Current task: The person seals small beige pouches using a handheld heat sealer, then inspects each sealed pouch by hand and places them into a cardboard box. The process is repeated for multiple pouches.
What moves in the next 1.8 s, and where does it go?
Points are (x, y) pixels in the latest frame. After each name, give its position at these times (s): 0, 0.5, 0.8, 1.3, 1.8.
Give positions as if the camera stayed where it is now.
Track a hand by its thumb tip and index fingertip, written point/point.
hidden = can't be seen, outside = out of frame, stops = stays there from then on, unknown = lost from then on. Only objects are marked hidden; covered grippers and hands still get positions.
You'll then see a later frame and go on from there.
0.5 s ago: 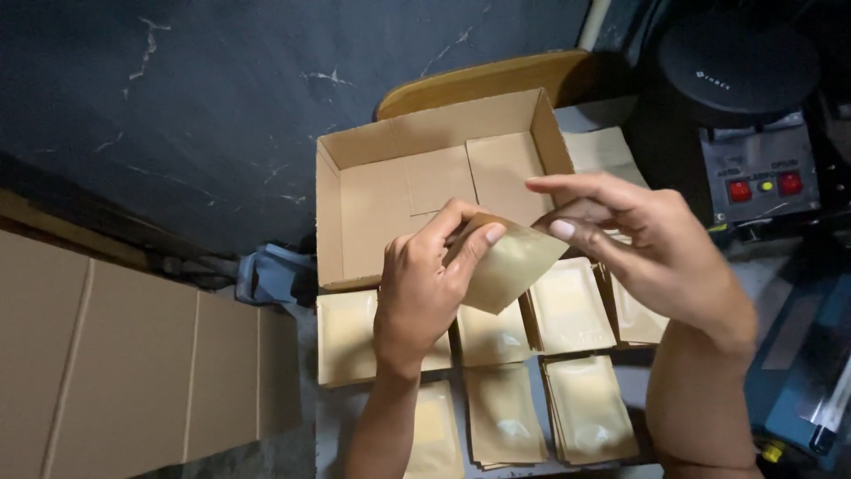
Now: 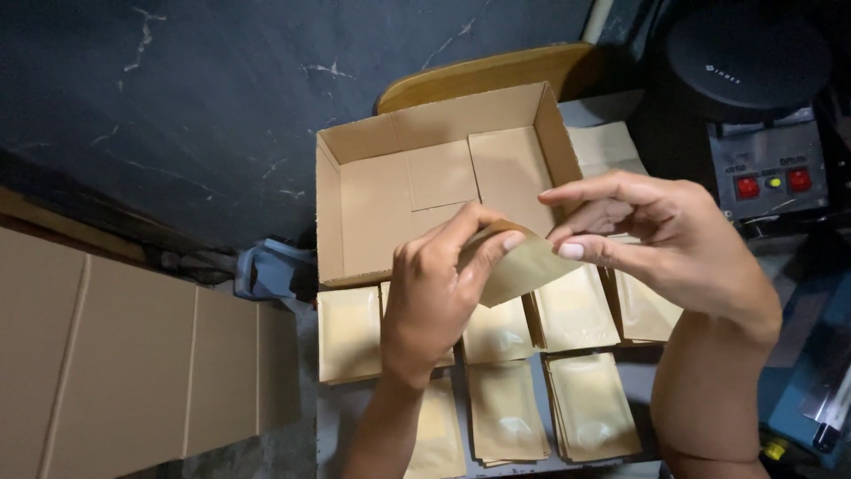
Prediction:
small beige pouch: (521, 265) (535, 282) (530, 260) (527, 261) (504, 233)
left hand: (519, 238)/(507, 238) (516, 235)/(518, 239) (525, 237)/(508, 226) (501, 219)/(507, 231) (455, 195)/(457, 207)
right hand: (564, 255)/(548, 199) (567, 245)/(543, 204) (568, 253)/(560, 188) (583, 206)/(580, 161) (545, 276)/(538, 171)

